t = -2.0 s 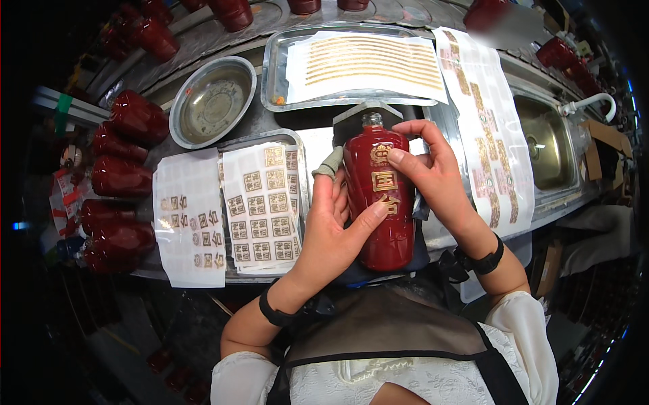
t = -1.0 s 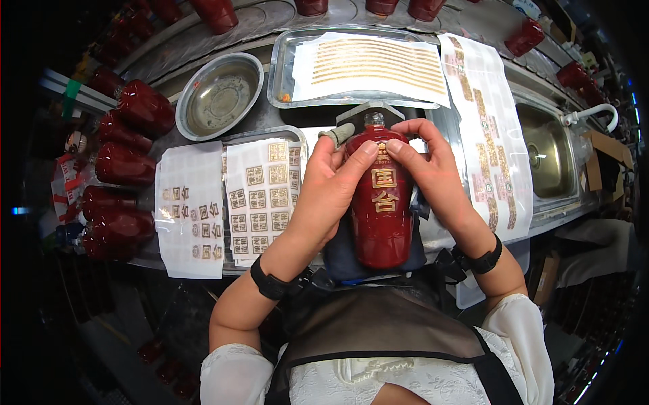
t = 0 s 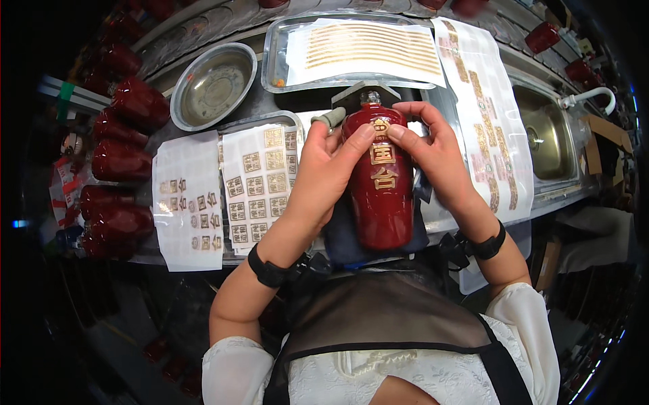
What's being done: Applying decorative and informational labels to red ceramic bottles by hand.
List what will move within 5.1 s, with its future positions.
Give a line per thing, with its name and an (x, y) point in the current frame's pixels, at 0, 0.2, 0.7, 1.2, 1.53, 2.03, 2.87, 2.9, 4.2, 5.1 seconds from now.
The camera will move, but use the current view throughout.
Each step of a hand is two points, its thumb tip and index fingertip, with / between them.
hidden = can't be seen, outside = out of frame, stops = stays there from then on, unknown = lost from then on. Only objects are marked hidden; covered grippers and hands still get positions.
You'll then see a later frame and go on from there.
blue scraper card: (422, 188) (429, 214) (420, 219) (421, 220) (424, 212) hidden hidden hidden (403, 88) (407, 198)
left hand: (370, 130)/(355, 125) (369, 162)/(353, 141) (377, 173)/(355, 137) (375, 170)/(356, 140) (378, 159)/(357, 141) (377, 151)/(355, 144) (371, 139)/(355, 129) (371, 139)/(355, 128) (388, 175)/(359, 145) (364, 181)/(348, 153)
right hand: (393, 131)/(397, 112) (402, 156)/(407, 128) (396, 167)/(408, 132) (395, 168)/(407, 133) (396, 158)/(406, 130) (392, 151)/(407, 127) (394, 143)/(404, 130) (394, 143)/(404, 129) (402, 91)/(403, 71) (413, 197)/(394, 185)

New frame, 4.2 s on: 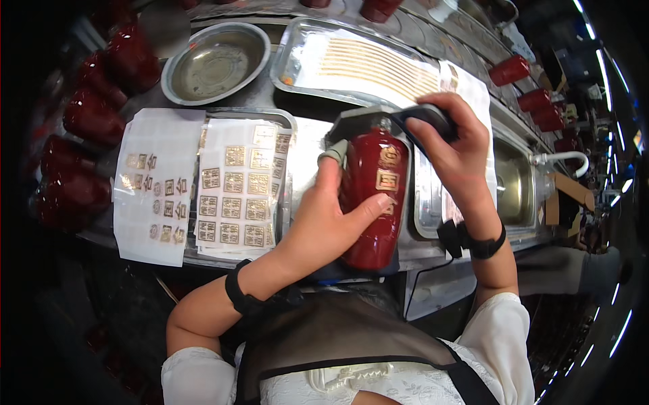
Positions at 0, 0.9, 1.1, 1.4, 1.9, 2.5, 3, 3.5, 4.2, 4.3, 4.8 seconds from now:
blue scraper card: (421, 124) (405, 226) (387, 202) (410, 214) (425, 217) (399, 241) (402, 243) (400, 244) (393, 235) stops
left hand: (383, 199)/(355, 165) (359, 202)/(344, 170) (355, 196)/(350, 163) (374, 192)/(359, 172) (368, 191)/(353, 157) (377, 199)/(354, 181) (367, 222)/(371, 179) (362, 225)/(373, 198) (364, 199)/(374, 172) (355, 202)/(364, 174) (373, 174)/(364, 156)
right hand: (418, 126)/(426, 108) (407, 225)/(401, 212) (387, 233)/(380, 223) (410, 211)/(423, 200) (419, 203)/(434, 196) (386, 200)/(405, 201) (399, 196)/(407, 198) (391, 203)/(405, 199) (386, 187)/(405, 192) stops

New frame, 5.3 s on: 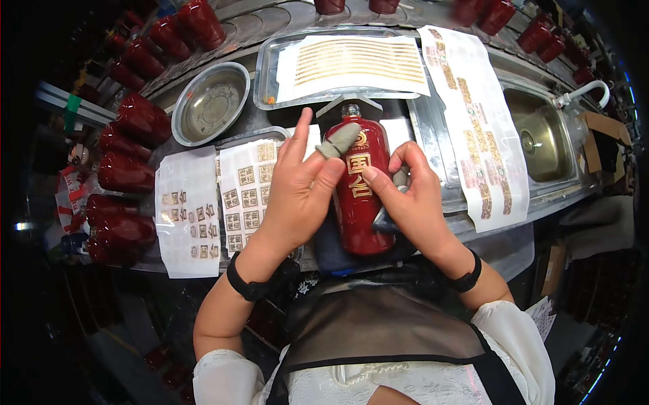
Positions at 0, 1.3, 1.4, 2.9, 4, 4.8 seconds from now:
blue scraper card: (388, 211) (403, 184) (403, 184) (400, 185) (400, 190) (411, 163)
left hand: (340, 164)/(346, 144) (350, 135)/(346, 129) (350, 135)/(346, 129) (345, 142)/(341, 124) (340, 204)/(341, 171) (352, 202)/(356, 173)
right hand: (366, 172)/(395, 170) (370, 139)/(395, 142) (369, 140)/(395, 142) (368, 137)/(396, 142) (370, 138)/(395, 146) (412, 144)/(412, 130)

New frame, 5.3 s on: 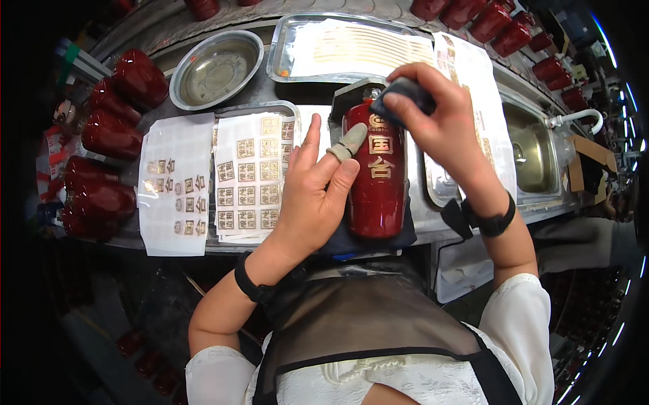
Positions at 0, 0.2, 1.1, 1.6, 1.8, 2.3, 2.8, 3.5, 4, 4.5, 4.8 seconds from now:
blue scraper card: (401, 101) (411, 107) (391, 200) (390, 183) (416, 178) (422, 182) (426, 182) (419, 179) (440, 151) (506, 158) (484, 127)
left hand: (355, 165)/(361, 136) (353, 175)/(354, 147) (336, 188)/(334, 180) (350, 168)/(348, 145) (364, 155)/(358, 134) (374, 156)/(361, 132) (389, 162)/(359, 137) (382, 137)/(359, 121) (355, 126)/(343, 118) (273, 147)/(279, 141) (271, 148)/(276, 143)
right hand: (394, 102)/(399, 84) (394, 101)/(396, 80) (402, 199)/(392, 197) (399, 203)/(393, 191) (415, 171)/(425, 162) (418, 164)/(430, 156) (426, 168)/(437, 159) (414, 161)/(423, 153) (440, 139)/(440, 129) (495, 131)/(503, 137) (468, 105)/(486, 106)

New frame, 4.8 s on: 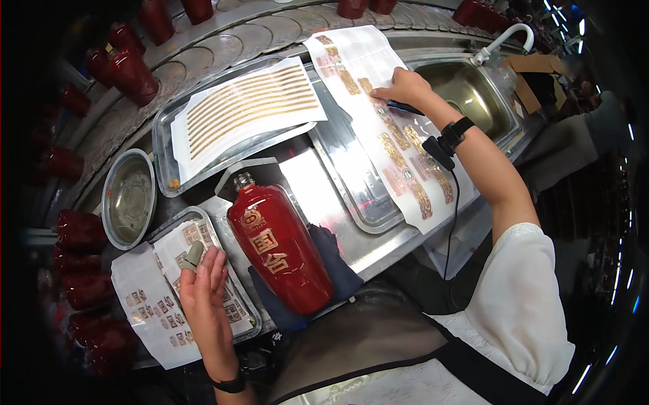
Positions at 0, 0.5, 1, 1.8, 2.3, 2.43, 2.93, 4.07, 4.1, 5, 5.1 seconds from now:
blue scraper card: (405, 107) (419, 82) (433, 98) (393, 297) (385, 276) (379, 273) (365, 274) (349, 276) stops
gold band decal with green seal: (380, 109) (394, 95) (401, 85) (291, 304) (293, 270) (295, 266) (295, 264) (301, 263) stops
left hand: (195, 267)/(201, 252) (197, 265)/(203, 253) (197, 276)/(192, 254) (251, 317)/(231, 285) (254, 280)/(239, 253) (256, 277)/(242, 250) (234, 309)/(205, 273) (281, 274)/(255, 239) (281, 275)/(252, 234) stops
right hand: (376, 95)/(398, 83) (399, 70)/(409, 75) (417, 61)/(420, 61) (361, 267)/(363, 261) (352, 240)/(353, 237) (349, 238)/(350, 235) (337, 238)/(335, 212) (313, 260)/(310, 216) (313, 261)/(310, 216) (315, 253)/(308, 214) (316, 248)/(307, 216)

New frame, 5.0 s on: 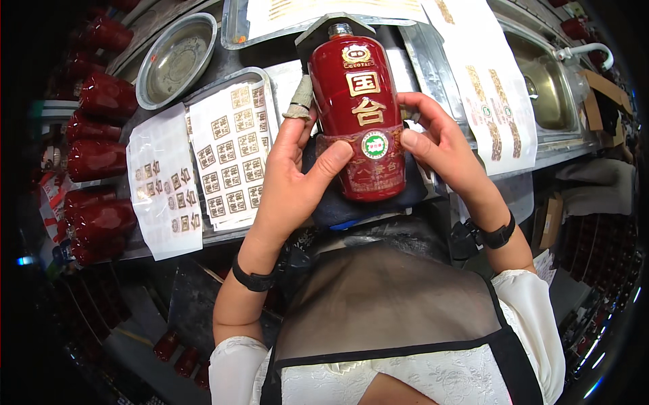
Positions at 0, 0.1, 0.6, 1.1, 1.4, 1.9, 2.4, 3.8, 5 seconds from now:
left hand: (351, 148)/(316, 95) (350, 144)/(320, 96) (349, 143)/(326, 101) (351, 146)/(329, 110) (352, 148)/(330, 112) (354, 150)/(325, 105) (352, 149)/(326, 105) stops
right hand: (397, 133)/(392, 98) (398, 129)/(391, 99) (397, 129)/(388, 101) (397, 134)/(388, 99) (396, 134)/(387, 98) (396, 137)/(388, 98) (395, 136)/(386, 98) (399, 133)/(386, 100) (395, 146)/(391, 104)

